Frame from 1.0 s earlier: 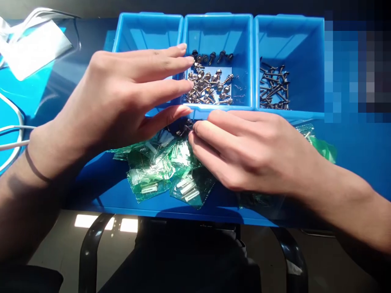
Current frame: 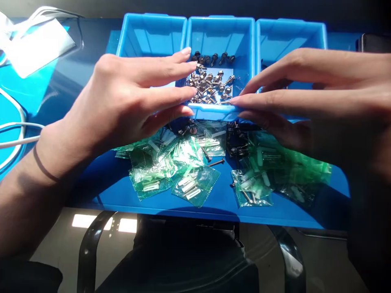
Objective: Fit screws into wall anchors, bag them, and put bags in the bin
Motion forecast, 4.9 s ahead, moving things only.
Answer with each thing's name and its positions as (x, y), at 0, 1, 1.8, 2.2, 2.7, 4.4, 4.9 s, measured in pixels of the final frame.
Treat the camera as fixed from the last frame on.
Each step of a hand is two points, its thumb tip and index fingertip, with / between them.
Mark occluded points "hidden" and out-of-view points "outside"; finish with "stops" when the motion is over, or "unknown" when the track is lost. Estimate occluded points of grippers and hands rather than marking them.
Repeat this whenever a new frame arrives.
left hand: (179, 117)/(195, 95) (178, 114)/(197, 92) (179, 114)/(200, 91) (178, 112)/(200, 90) (177, 113)/(194, 90) (194, 139)/(243, 85) (213, 156)/(219, 99)
right hand: (256, 114)/(233, 104) (212, 164)/(191, 155) (228, 161)/(221, 158) (206, 164)/(198, 158) (211, 156)/(193, 142) unknown

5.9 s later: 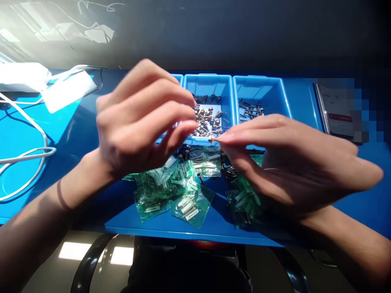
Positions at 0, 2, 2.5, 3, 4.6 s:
right hand: (226, 147)/(221, 141) (231, 163)/(218, 164) (215, 171)/(214, 169) (229, 154)/(222, 147) (227, 154)/(225, 157)

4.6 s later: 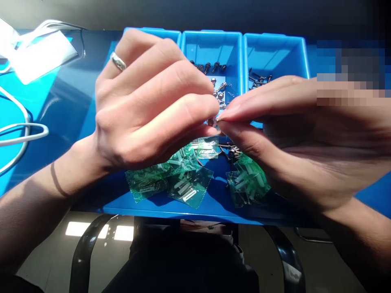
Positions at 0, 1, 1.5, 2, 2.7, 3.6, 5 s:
long black screw: hidden hidden hidden hidden hidden (219, 119) (229, 115)
left hand: (203, 135)/(213, 114) (205, 138)/(204, 113) (185, 109)/(188, 99) (174, 113)/(183, 99) (191, 112)/(187, 83) (186, 143)/(221, 104) (209, 118)/(215, 94)
right hand: (235, 119)/(236, 116) (241, 114)/(233, 120) (242, 143)/(228, 137) (237, 144)/(221, 137) (236, 137)/(228, 136) (236, 121)/(231, 117) unknown

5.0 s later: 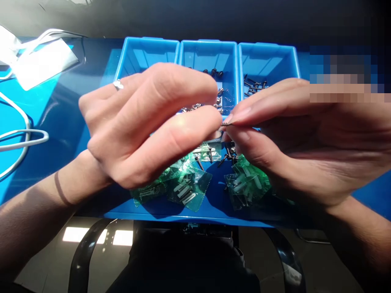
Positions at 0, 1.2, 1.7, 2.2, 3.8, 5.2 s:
long black screw: (225, 124) (217, 120) hidden hidden hidden hidden
long black screw: (199, 163) (199, 163) (199, 163) (199, 163) hidden (214, 128)
left hand: (206, 126)/(211, 104) (197, 132)/(215, 104) (173, 108)/(186, 75) (173, 102)/(186, 85) (202, 138)/(212, 119) (205, 152)/(209, 101)

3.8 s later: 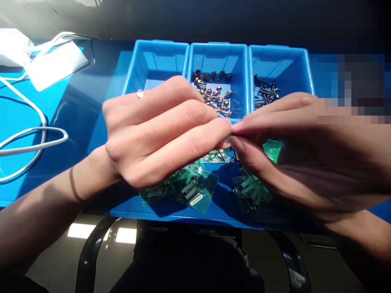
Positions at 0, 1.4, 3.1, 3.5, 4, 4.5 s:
long black screw: (227, 160) (227, 160) (227, 160) (228, 150) (230, 136) (231, 137)
left hand: (214, 142)/(226, 124) (219, 156)/(221, 105) (190, 118)/(197, 109) (191, 128)/(202, 115) (213, 165)/(223, 124) (214, 141)/(221, 122)
right hand: (235, 136)/(219, 143) (239, 131)/(236, 133) (244, 151)/(236, 139) (228, 153)/(219, 147) (236, 139)/(238, 143) (246, 132)/(246, 126)

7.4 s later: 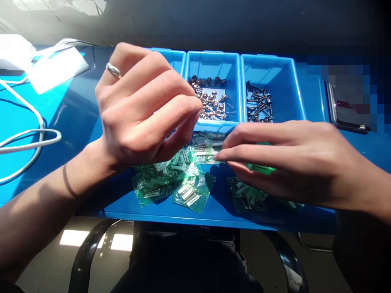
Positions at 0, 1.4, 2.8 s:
left hand: (186, 122)/(192, 112) (196, 146)/(219, 127) (202, 141)/(216, 121)
right hand: (236, 163)/(227, 162) (234, 136)/(237, 143) (238, 131)/(245, 122)

